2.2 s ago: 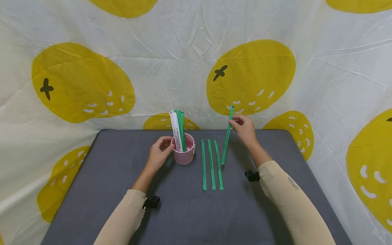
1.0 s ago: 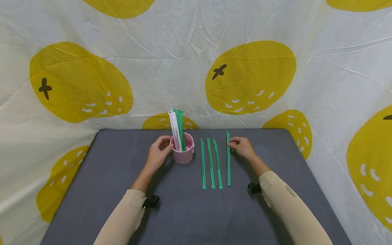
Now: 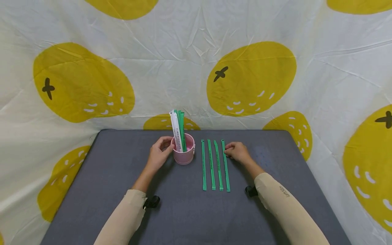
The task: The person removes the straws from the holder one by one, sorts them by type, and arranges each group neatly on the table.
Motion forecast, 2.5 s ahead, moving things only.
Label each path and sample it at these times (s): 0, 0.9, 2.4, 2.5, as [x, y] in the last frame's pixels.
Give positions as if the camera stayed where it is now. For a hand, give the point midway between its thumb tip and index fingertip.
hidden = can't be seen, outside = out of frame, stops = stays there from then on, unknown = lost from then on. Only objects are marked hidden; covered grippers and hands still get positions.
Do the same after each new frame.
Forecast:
right hand: [229, 151] [228, 151] [214, 135] [212, 134]

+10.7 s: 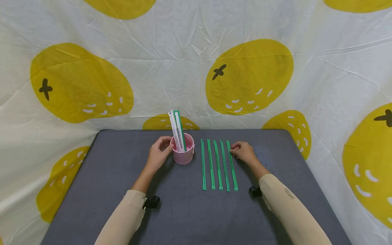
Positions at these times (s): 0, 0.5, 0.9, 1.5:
right hand: [235, 150] [231, 143] [220, 134] [202, 127]

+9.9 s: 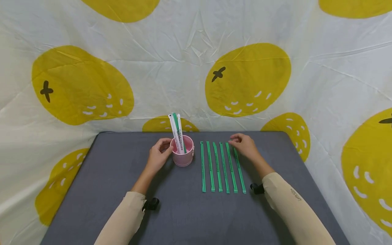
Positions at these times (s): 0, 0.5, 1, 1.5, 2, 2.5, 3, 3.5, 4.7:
green wrapped straw: [179, 133] [179, 133] [179, 133] [179, 133] [179, 133] [179, 132] [180, 132] [182, 128] [188, 125]
right hand: [234, 140] [219, 132] [199, 127] [187, 127] [184, 127] [181, 129] [182, 129] [185, 124] [191, 116]

